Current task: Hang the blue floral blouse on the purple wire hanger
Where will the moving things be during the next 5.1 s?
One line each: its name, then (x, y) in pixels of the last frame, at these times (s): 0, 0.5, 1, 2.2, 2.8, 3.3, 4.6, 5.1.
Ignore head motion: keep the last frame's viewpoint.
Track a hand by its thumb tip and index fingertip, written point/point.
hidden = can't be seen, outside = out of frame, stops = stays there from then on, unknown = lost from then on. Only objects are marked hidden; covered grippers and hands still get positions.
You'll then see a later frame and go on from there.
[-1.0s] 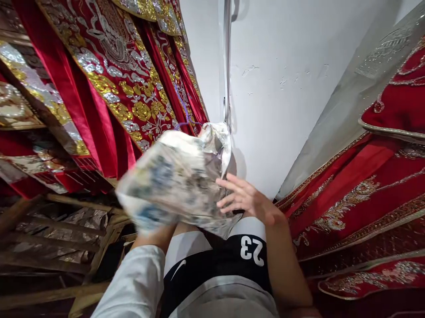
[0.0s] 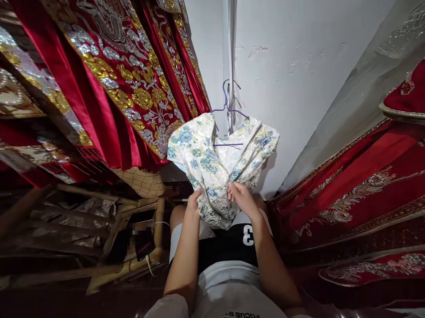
blue floral blouse: (219, 168) (218, 164) (226, 163) (226, 167) (231, 200) (222, 184) (232, 165) (233, 156)
left hand: (210, 187)/(212, 184) (219, 188)/(215, 181) (234, 191)/(232, 194) (188, 166)/(188, 170) (233, 171)/(236, 160) (201, 172)/(192, 178) (187, 126)/(187, 120) unknown
right hand: (228, 183)/(229, 194) (227, 187)/(228, 195) (228, 153)/(229, 161) (232, 180)/(231, 187) (230, 168)/(222, 172) (239, 141)/(234, 139) (263, 128)/(264, 123) (274, 118)/(271, 124)

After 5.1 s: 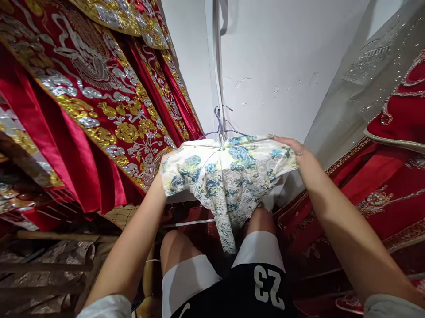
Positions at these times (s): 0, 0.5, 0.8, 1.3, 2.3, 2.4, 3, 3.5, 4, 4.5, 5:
blue floral blouse: (229, 178) (217, 188) (227, 178) (185, 231) (194, 230) (196, 231) (194, 226) (219, 186) (215, 188) (219, 187) (227, 180)
purple wire hanger: (221, 133) (219, 139) (202, 137) (206, 179) (210, 185) (212, 181) (218, 177) (224, 144) stops
right hand: (265, 139)/(263, 145) (270, 154)/(257, 156) (282, 129)/(256, 130) (229, 210)/(226, 174) (231, 212)/(213, 174) (228, 219)/(206, 185) (249, 190)/(245, 165) (244, 163)/(238, 137) (229, 211)/(228, 222) (230, 215)/(233, 228) (222, 221)/(223, 233)

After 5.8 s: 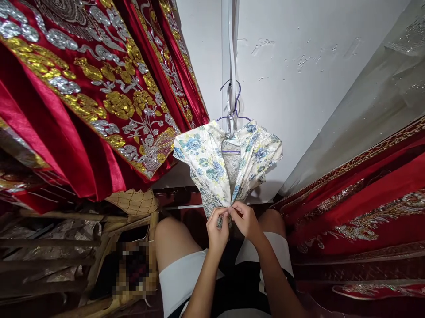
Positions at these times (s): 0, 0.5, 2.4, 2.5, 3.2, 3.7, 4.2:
blue floral blouse: (226, 168) (226, 168) (254, 217) (255, 220) (232, 198) (228, 191) (227, 178)
left hand: (227, 213)/(230, 212) (233, 213)/(234, 215) (254, 209)/(254, 214) (260, 214)/(260, 212) (204, 204)/(198, 212) (181, 185)/(182, 186) (177, 133)/(184, 133)
right hand: (229, 207)/(232, 216) (239, 171)/(240, 175) (256, 191)/(242, 202) (265, 188)/(245, 199) (250, 154)/(246, 139) (258, 157)/(258, 157) (262, 149)/(264, 150)

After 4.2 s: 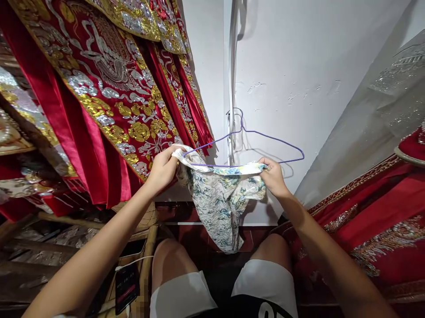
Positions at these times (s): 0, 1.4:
blue floral blouse: (222, 196) (219, 211)
left hand: (181, 153)/(188, 154) (188, 163)/(193, 163)
right hand: (256, 170)/(258, 171) (249, 183)/(251, 185)

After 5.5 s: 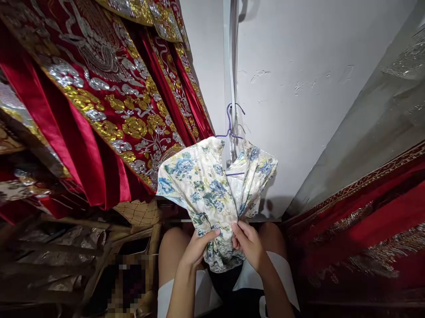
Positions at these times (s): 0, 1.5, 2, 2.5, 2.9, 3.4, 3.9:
blue floral blouse: (216, 194) (234, 189) (232, 194) (241, 227) (237, 230) (226, 204) (230, 192)
right hand: (232, 225)/(235, 241) (236, 162)/(236, 175) (235, 219)/(237, 233) (255, 204)/(236, 216) (232, 213)/(229, 206) (254, 167)/(245, 161) (262, 176)/(257, 172)

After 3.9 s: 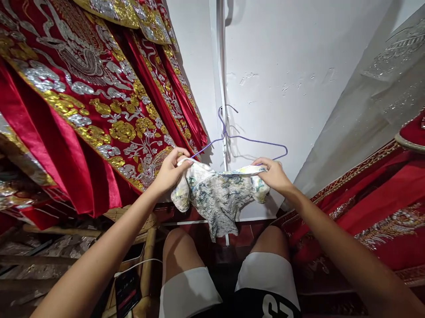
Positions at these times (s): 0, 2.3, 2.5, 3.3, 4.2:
blue floral blouse: (222, 193) (178, 235) (220, 189) (221, 195) (224, 190)
purple wire hanger: (229, 150) (207, 187) (245, 143) (227, 150) (227, 150)
left hand: (193, 165)/(191, 165) (217, 175)/(218, 162) (182, 176)/(195, 173) (223, 225)/(216, 209) (230, 228)/(226, 218)
right hand: (253, 175)/(249, 172) (243, 194)/(239, 166) (267, 171)/(273, 144) (228, 222)/(232, 231) (233, 226)/(232, 240)

